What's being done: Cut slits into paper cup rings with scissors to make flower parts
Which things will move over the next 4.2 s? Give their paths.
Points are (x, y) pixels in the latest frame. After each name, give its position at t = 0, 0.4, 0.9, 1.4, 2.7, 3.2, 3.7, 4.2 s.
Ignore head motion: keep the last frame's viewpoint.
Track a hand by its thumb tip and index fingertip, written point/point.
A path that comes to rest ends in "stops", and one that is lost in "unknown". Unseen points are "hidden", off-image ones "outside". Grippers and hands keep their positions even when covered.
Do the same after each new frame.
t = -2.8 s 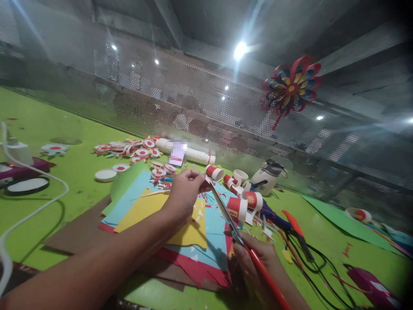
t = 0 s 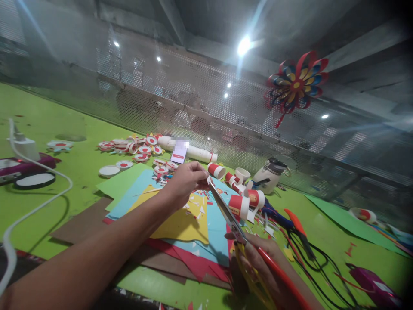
right hand: (241, 241)/(227, 243) (242, 243)/(227, 246) (240, 241)/(228, 249) (239, 245)/(225, 244) (235, 236)/(227, 235) stops

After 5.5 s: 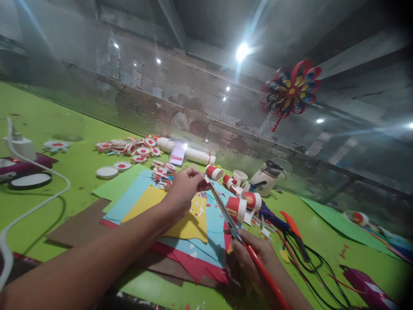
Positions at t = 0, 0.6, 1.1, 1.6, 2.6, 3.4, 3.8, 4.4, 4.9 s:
right hand: (232, 239)/(224, 237) (233, 241)/(228, 248) (240, 242)/(229, 255) (236, 241)/(228, 252) unknown

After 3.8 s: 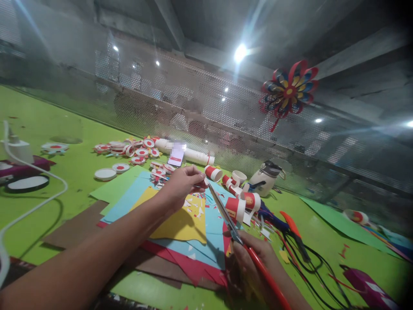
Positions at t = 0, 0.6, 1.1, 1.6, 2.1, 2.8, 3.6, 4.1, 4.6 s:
right hand: (233, 241)/(223, 238) (232, 240)/(223, 240) (232, 241)/(224, 242) (231, 241)/(223, 241) (231, 241)/(223, 240) (234, 240)/(224, 241) (236, 247)/(235, 266) (237, 247)/(234, 265) (237, 250)/(234, 267)

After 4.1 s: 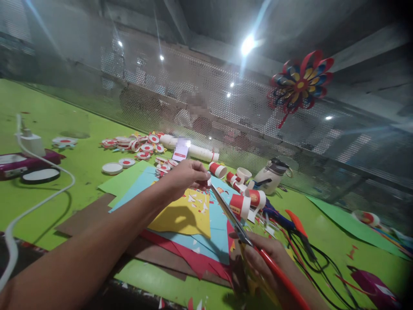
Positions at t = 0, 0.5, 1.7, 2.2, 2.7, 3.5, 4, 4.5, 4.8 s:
small red and white paper cup piece: (209, 182) (209, 182) (210, 176) (210, 173) (210, 178) (210, 180) (211, 181) (210, 181) (207, 178)
left hand: (212, 177)/(208, 178) (213, 178)/(208, 179) (214, 169)/(209, 173) (214, 168)/(208, 172) (214, 174)/(208, 176) (213, 175)/(209, 177) (213, 177)/(209, 178) (212, 176)/(208, 177) (209, 172)/(205, 174)
right hand: (243, 243)/(239, 260) (242, 246)/(239, 262) (240, 238)/(226, 236) (243, 242)/(227, 242) (242, 246)/(229, 245) (242, 247)/(228, 258) (241, 246)/(228, 248) (239, 249)/(226, 251) (234, 251)/(225, 251)

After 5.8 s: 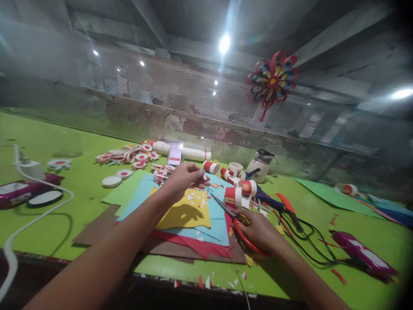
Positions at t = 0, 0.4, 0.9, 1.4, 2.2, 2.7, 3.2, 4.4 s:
scissors with red and yellow handles: (234, 214) (245, 223) stops
small red and white paper cup piece: (205, 178) (213, 185) (218, 187) (234, 184) (219, 196) (216, 199) (218, 197) (222, 198)
left hand: (207, 173)/(202, 175) (217, 184)/(209, 181) (226, 196)/(220, 188) (220, 198)/(218, 196) (189, 192)/(187, 192) (192, 198)/(189, 198) (202, 190)/(195, 197) (205, 216)/(203, 220)
right hand: (237, 221)/(235, 219) (236, 207)/(234, 205) (220, 189)/(222, 197) (235, 178)/(232, 183) (217, 196)/(215, 193) (217, 198)/(218, 206) (220, 197)/(219, 203) (221, 195)/(221, 200)

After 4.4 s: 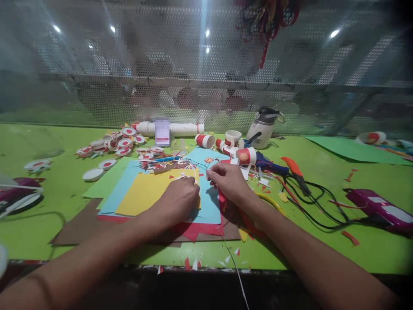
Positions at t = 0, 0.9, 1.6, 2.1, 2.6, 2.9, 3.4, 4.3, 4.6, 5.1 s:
small red and white paper cup piece: (208, 175) (203, 177) (200, 180) (205, 171) (201, 178) (201, 178) (202, 176) (202, 176) (200, 180) (198, 175)
small white paper snippet: (196, 182) (200, 183) (198, 187) (181, 166) hidden hidden hidden hidden hidden hidden
small red and white paper strip: hidden hidden hidden hidden hidden hidden (182, 176) (193, 181) (194, 184) (195, 176)
left hand: (193, 196)/(193, 200) (202, 181)/(204, 183) (202, 182)/(200, 184) (183, 164)/(182, 169) unknown
right hand: (207, 171)/(208, 178) (202, 172)/(203, 178) (197, 176)/(200, 181) (204, 171)/(208, 177) (200, 177)/(204, 183) (201, 176)/(204, 183) (202, 174)/(205, 180) (204, 175)/(206, 181) (200, 178)/(203, 184) (198, 174)/(202, 180)

